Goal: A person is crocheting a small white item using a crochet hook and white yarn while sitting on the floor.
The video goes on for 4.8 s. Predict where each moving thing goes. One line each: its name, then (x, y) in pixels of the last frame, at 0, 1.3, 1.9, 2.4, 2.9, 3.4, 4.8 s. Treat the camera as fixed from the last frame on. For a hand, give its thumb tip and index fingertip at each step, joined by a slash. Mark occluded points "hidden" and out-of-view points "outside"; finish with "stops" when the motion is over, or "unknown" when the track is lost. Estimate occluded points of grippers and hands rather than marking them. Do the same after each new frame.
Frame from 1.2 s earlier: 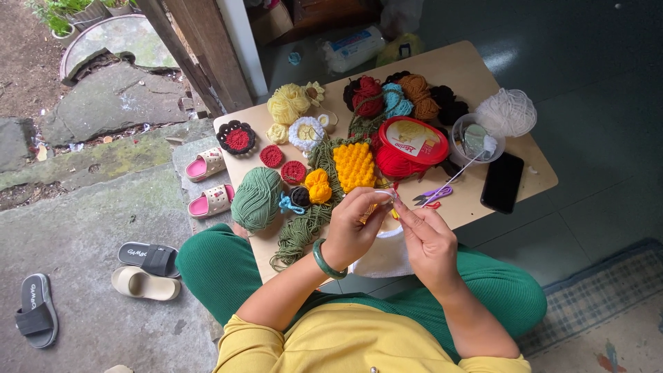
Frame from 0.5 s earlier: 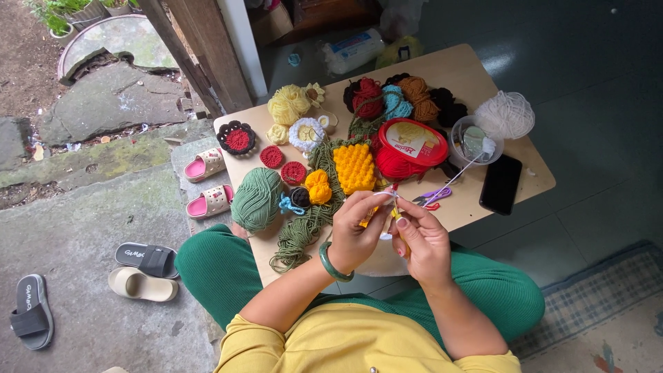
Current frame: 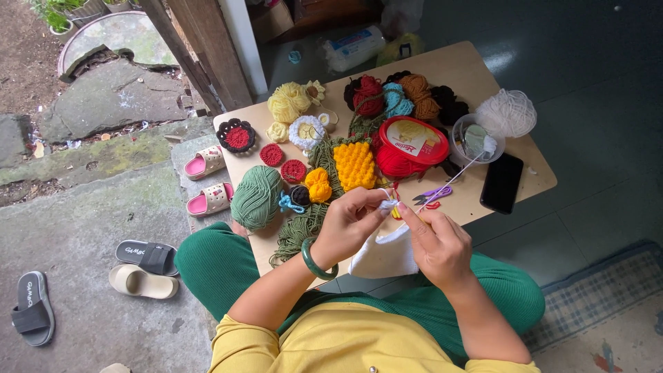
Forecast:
yellow-handled crochet hook: (398, 210) (414, 219) (425, 235) (402, 218) (391, 211) (399, 215) (394, 211)
small white crochet piece: (388, 205) (387, 215) (396, 226) (389, 220) (383, 215) (386, 216) (380, 200)
left hand: (388, 211)/(390, 195) (394, 222)/(396, 192) (400, 231)/(408, 212) (391, 221)/(393, 213) (385, 214)/(387, 206) (390, 221)/(391, 210) (384, 206)/(386, 199)
right hand: (415, 222)/(401, 208) (417, 226)/(415, 218) (433, 241)/(423, 229) (420, 235)/(403, 222) (414, 231)/(394, 216) (417, 230)/(396, 215) (399, 223)/(394, 200)

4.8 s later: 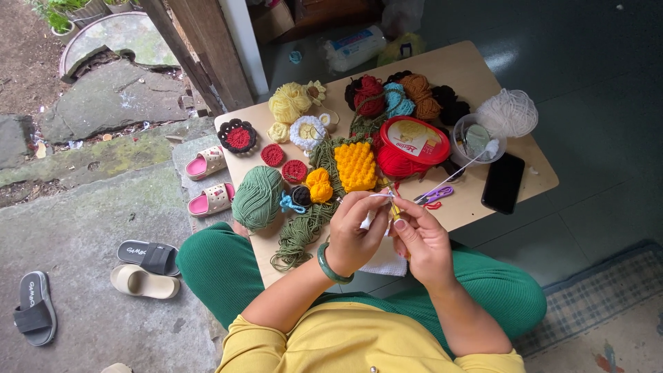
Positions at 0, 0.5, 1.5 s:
small white crochet piece: (381, 199) (380, 206) (387, 225)
left hand: (385, 205)/(387, 198) (382, 208)/(385, 195) (398, 233)/(399, 196)
right hand: (400, 222)/(395, 198) (405, 215)/(396, 204) (410, 236)/(397, 225)

